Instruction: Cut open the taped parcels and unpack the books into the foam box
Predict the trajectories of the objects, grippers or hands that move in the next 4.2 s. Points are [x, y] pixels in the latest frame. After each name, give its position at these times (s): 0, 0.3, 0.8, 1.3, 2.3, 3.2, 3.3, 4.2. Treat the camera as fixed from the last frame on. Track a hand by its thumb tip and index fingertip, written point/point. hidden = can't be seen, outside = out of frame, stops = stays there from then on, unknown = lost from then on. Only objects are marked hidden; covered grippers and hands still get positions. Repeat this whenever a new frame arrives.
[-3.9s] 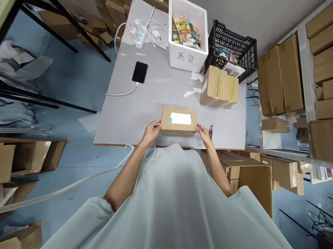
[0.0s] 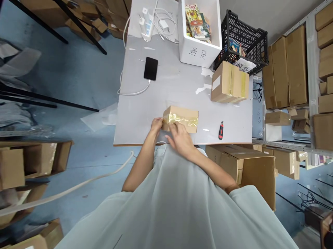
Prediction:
long taped cardboard parcel: [181, 120] [191, 115] [195, 117] [194, 117] [195, 116] [190, 117] [190, 118] [192, 117]
red and black utility knife: [221, 130] [221, 130] [221, 130] [221, 130] [222, 126] [200, 117] [196, 118] [205, 113]
larger taped cardboard box: [225, 82] [225, 82] [225, 82] [223, 82] [234, 82] stops
smaller taped cardboard box: [243, 86] [243, 86] [243, 86] [243, 86] [250, 86] stops
right hand: [166, 135]/[167, 124] [208, 120]/[208, 116] [216, 115]/[219, 111] [238, 95]/[240, 96] [218, 128]/[219, 124] [198, 118]/[197, 119] [193, 119]/[194, 120] [202, 113]/[201, 115]

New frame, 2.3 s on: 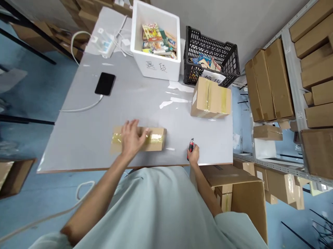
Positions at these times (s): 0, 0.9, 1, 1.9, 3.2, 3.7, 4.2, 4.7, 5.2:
red and black utility knife: [191, 147] [139, 142] [134, 143] [146, 137] [183, 132] stops
left hand: [148, 130]/[141, 120] [119, 143]/[124, 128] [118, 144]/[123, 129] [129, 130]/[132, 118] [190, 101]/[190, 102] [187, 105]/[188, 103] [188, 101]/[184, 102] [177, 99]/[177, 99] [173, 99]/[174, 97]
right hand: [187, 149]/[190, 144] [139, 143]/[144, 143] [132, 144]/[139, 144] [145, 136]/[149, 138] [182, 126]/[182, 134] [180, 128]/[182, 134] stops

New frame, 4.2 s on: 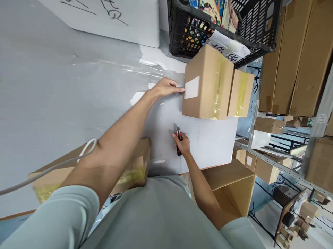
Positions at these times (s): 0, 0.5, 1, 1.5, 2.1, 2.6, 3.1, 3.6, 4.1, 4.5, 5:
long taped cardboard parcel: [94, 173] [94, 173] [94, 173] [94, 173] [94, 173] [105, 177] [111, 168] [109, 171] [111, 170] [114, 165] [109, 170]
red and black utility knife: [179, 140] [179, 141] [179, 141] [179, 140] [181, 139] [169, 180] [90, 181] [91, 176] [139, 169] [158, 165] [159, 159]
left hand: [184, 91]/[177, 92] [164, 86]/[165, 84] [158, 85]/[159, 81] [170, 89]/[169, 83] [153, 104]/[150, 88] [50, 206]/[42, 165] [66, 194]/[75, 169] [61, 199]/[74, 170] [59, 199]/[72, 172] [70, 187]/[70, 167] [88, 173]/[72, 164]
right hand: [172, 133]/[175, 139] [172, 133]/[176, 139] [173, 133]/[176, 139] [173, 133]/[176, 139] [176, 130]/[178, 138] [158, 177]/[163, 169] [74, 193]/[95, 177] [77, 186]/[96, 173] [137, 176]/[145, 165] [155, 172]/[162, 160] [156, 162]/[157, 161]

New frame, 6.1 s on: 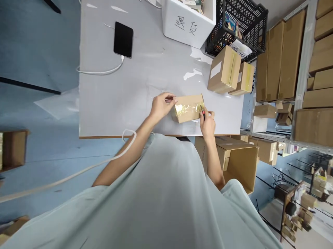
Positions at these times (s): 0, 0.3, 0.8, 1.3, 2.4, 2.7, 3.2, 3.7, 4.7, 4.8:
long taped cardboard parcel: [188, 109] [188, 110] [189, 109] [189, 108] [189, 108] [188, 107] [188, 108] [188, 108] [177, 113] [179, 111]
red and black utility knife: [203, 113] [188, 114] [180, 113] [177, 112] [210, 115] [205, 111] [205, 111] [206, 116] [200, 119] [202, 119]
left hand: [175, 100]/[175, 97] [177, 101]/[178, 97] [177, 100]/[179, 97] [177, 101]/[179, 99] [202, 108]/[203, 105] [201, 109]/[202, 105] [202, 109]/[202, 106] [203, 109]/[205, 106] [157, 111]/[159, 105] [164, 112]/[161, 104]
right hand: [202, 113]/[203, 108] [186, 114]/[186, 113] [178, 114]/[179, 114] [179, 115]/[179, 116] [209, 116]/[208, 113] [205, 112]/[204, 108] [205, 113]/[205, 110] [206, 119]/[205, 119] [198, 111]/[198, 116] [200, 111]/[200, 114]

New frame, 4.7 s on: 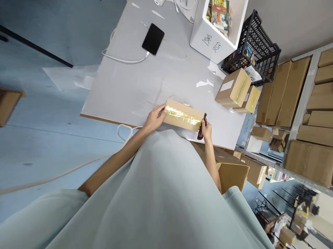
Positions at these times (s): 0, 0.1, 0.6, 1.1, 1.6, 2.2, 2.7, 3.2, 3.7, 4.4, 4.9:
long taped cardboard parcel: [183, 116] [185, 114] [184, 114] [183, 114] [185, 112] [186, 113] [176, 112] [191, 118] stops
red and black utility knife: [202, 127] [204, 127] [179, 114] [178, 112] [184, 115] [214, 126] [204, 131] [211, 121] [203, 121] [181, 123] [180, 123]
left hand: [166, 110]/[168, 105] [171, 113]/[171, 104] [172, 115]/[174, 105] [173, 114]/[175, 104] [173, 113]/[174, 103] [175, 111]/[172, 102] [166, 105]/[157, 98] unknown
right hand: [202, 119]/[201, 124] [204, 120]/[203, 122] [178, 116]/[177, 112] [177, 114]/[176, 110] [176, 112]/[173, 110] [209, 124]/[204, 122] [206, 125]/[202, 126] [210, 121]/[206, 119] [201, 123]/[202, 119] [180, 124]/[181, 124] [182, 129]/[180, 131]

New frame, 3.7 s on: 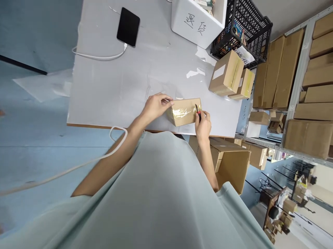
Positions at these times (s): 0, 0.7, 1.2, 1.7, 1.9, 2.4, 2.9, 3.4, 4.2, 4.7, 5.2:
red and black utility knife: [198, 113] [175, 117] [174, 118] [184, 123] [189, 125] [206, 119] [203, 113] [202, 110] [203, 115] [204, 119] [209, 120]
left hand: [174, 102]/[172, 100] [175, 104]/[175, 103] [173, 103]/[175, 103] [171, 103]/[173, 102] [172, 104]/[174, 102] [196, 113]/[196, 112] [195, 114]/[196, 112] [197, 113]/[198, 110] [197, 112]/[198, 108] [197, 114]/[198, 109] [185, 108]/[185, 103]
right hand: [197, 115]/[197, 110] [175, 119]/[176, 118] [178, 124]/[176, 126] unknown

